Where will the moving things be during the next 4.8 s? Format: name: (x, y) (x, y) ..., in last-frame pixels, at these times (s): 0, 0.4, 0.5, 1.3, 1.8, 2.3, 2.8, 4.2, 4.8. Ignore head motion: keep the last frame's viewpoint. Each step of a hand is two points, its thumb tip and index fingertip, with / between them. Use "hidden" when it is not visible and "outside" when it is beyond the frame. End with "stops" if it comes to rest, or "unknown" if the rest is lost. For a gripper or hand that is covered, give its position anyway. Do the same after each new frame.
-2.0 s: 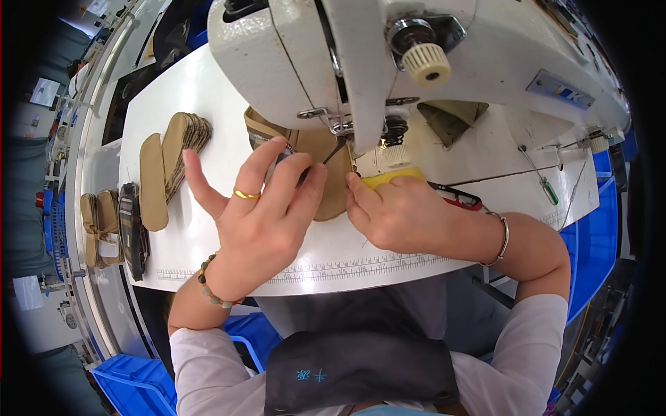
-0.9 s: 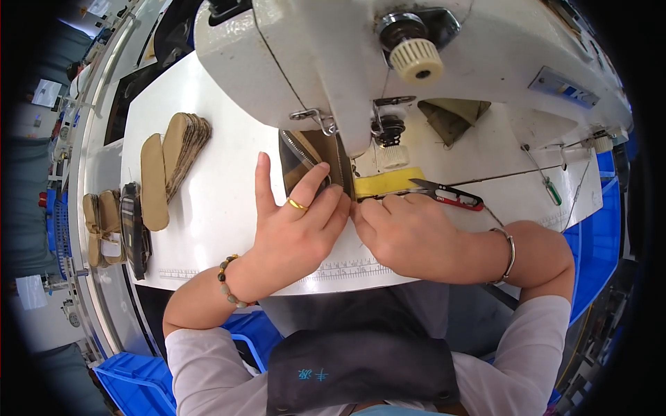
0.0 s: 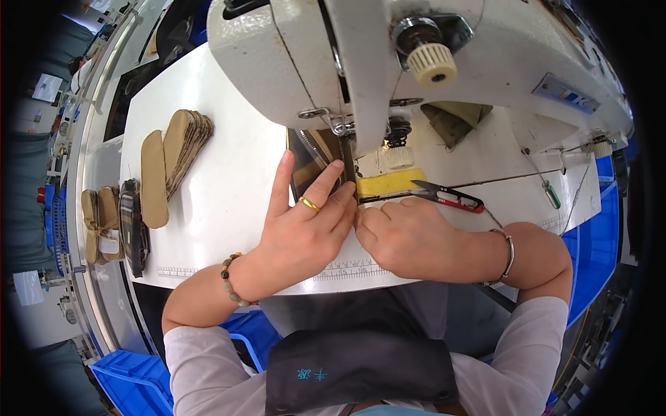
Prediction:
plaid zippered pouch with tan lining: (319, 170) (320, 168) (321, 167) (311, 128) (317, 136) (315, 135) (313, 137) (301, 133) (290, 139)
left hand: (339, 217)/(342, 203) (339, 222)/(344, 204) (336, 218)/(348, 199) (329, 177)/(337, 157) (330, 182)/(337, 162) (331, 180)/(340, 160) (330, 184)/(340, 161) (337, 170)/(336, 151) (331, 174)/(318, 134)
right hand: (378, 239)/(371, 225) (379, 238)/(371, 225) (378, 232)/(370, 220) (374, 183)/(358, 162) (373, 191)/(362, 175) (372, 192)/(359, 175) (369, 193)/(366, 188) (365, 173)/(369, 169) (364, 172)/(371, 169)

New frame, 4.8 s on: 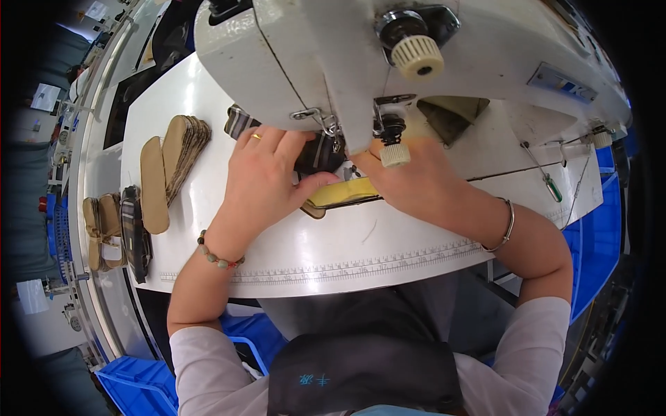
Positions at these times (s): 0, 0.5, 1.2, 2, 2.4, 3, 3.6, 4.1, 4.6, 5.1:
plaid zippered pouch with tan lining: (287, 141) (278, 143) (274, 152) (274, 149) (272, 155) (275, 158) (281, 160) (270, 155) (268, 161) (268, 150)
left hand: (329, 175)/(314, 136) (331, 180)/(334, 156) (319, 166)/(333, 144) (318, 174)/(338, 150) (314, 171)/(331, 154) (314, 156)/(315, 140) (292, 134)/(292, 114) (317, 175)/(334, 151) (324, 168)/(330, 154) (318, 162)/(323, 147)
right hand: (362, 172)/(369, 168) (367, 170)/(375, 166) (360, 177)/(358, 175) (357, 181)/(359, 176) (364, 181)/(364, 179) (361, 174)/(361, 169) (364, 179)/(341, 163) (367, 180)/(349, 165) (366, 182)/(344, 164) (364, 180)/(340, 161)

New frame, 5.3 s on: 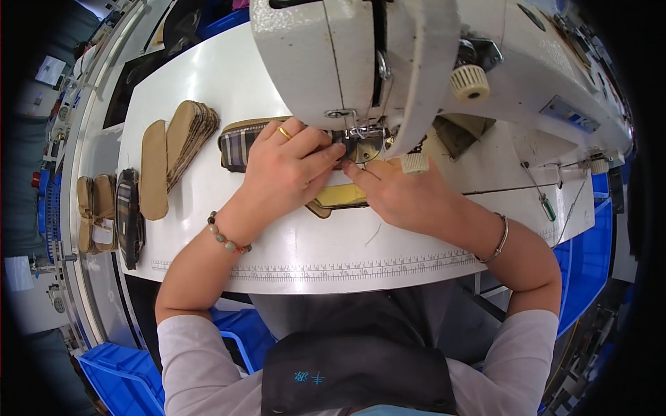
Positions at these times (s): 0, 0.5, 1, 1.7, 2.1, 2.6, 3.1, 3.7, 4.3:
plaid zippered pouch with tan lining: (277, 144) (278, 153) (275, 150) (279, 157) (279, 162) (282, 161) (286, 173) (288, 178) (298, 188)
left hand: (327, 163)/(339, 150) (334, 173)/(344, 158) (333, 165)/(343, 147) (324, 157)/(330, 143) (331, 164)/(339, 152) (330, 168)/(348, 152) (334, 177)/(348, 157) (331, 171)/(347, 151) (322, 156)/(299, 129)
right hand: (369, 185)/(348, 163) (371, 186)/(353, 167) (375, 178)/(357, 157) (374, 176)/(352, 150) (374, 179)/(352, 153) (376, 181)/(355, 155) (379, 183)/(364, 166) (378, 176)/(360, 153) (381, 183)/(355, 162)

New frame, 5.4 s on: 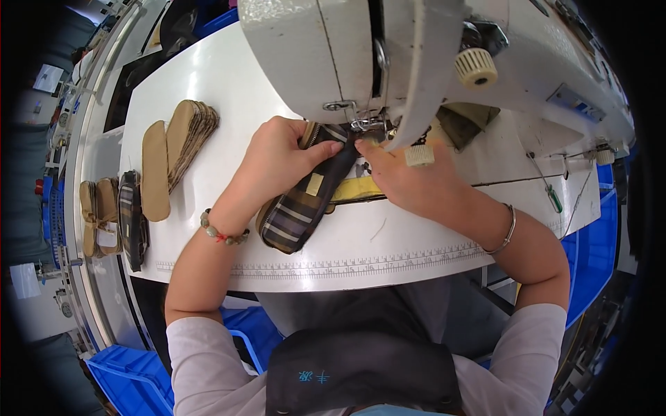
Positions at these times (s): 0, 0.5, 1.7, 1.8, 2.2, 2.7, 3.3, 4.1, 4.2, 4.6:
plaid zippered pouch with tan lining: (308, 188) (323, 195) (307, 190) (308, 190) (314, 192) (320, 192) (325, 192) (331, 196) (329, 197) (337, 198)
left hand: (335, 145)/(323, 145) (336, 140)/(337, 149) (330, 150)/(327, 131) (332, 147)/(326, 125) (342, 145)/(326, 118) (342, 142)/(325, 116) (318, 139)/(321, 118) (308, 154)/(307, 125) (320, 163)/(326, 132) (334, 190)/(345, 166)
right hand: (375, 164)/(360, 147) (379, 173)/(370, 160) (370, 172)/(360, 148) (375, 170)/(358, 141) (380, 172)/(361, 141) (383, 167)/(362, 139) (368, 212)/(352, 185) (362, 229)/(363, 199) (361, 229)/(365, 199) (370, 228)/(367, 201)

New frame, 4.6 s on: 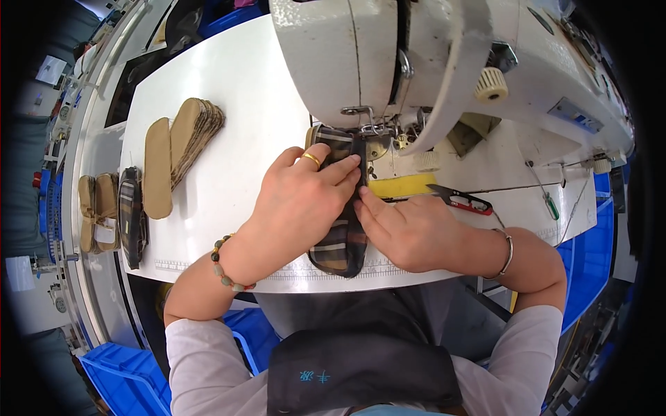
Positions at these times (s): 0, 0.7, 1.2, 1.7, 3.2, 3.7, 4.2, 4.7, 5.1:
plaid zippered pouch with tan lining: (338, 201) (340, 183) (336, 176) (333, 146) (374, 262) (368, 302) (379, 306) (378, 304) (381, 296)
left hand: (336, 193)/(347, 170) (337, 184)/(348, 159) (345, 209)/(363, 184) (346, 190)/(356, 166) (344, 271)/(347, 264) (372, 286)/(375, 275) (374, 300)/(375, 293) (363, 274)/(381, 268) (367, 261)/(363, 243)
right hand: (370, 231)/(368, 205) (377, 214)/(375, 191) (382, 232)/(376, 215) (378, 210)/(373, 191) (406, 258)/(405, 270) (404, 274)/(402, 278) (412, 265)/(403, 276) (413, 253)/(402, 268) (445, 254)/(417, 271)

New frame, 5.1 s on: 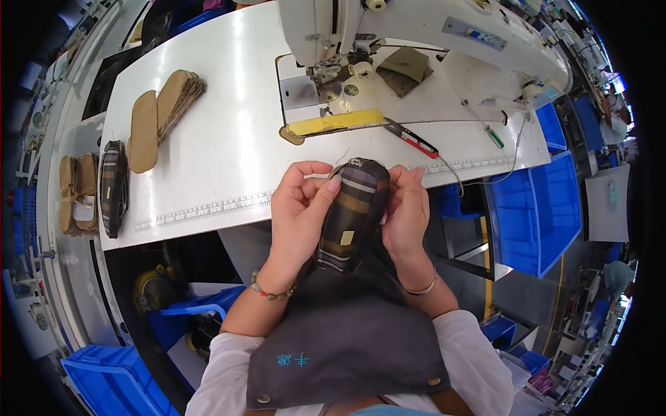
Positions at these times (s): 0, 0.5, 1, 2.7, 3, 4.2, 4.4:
plaid zippered pouch with tan lining: (352, 214) (383, 184) (385, 187) (336, 182) (337, 187) (536, 206) (536, 206)
left hand: (333, 180)/(328, 167) (350, 207)/(350, 186) (361, 230)/(364, 213) (284, 190)/(277, 164) (284, 201)/(271, 152) (263, 192)/(257, 168) (264, 180)/(263, 164)
right hand: (401, 167)/(380, 187) (438, 139)/(420, 133) (437, 138)/(417, 134) (399, 180)/(390, 168) (401, 188)/(395, 170) (517, 216)/(523, 226) (522, 221)/(525, 226)

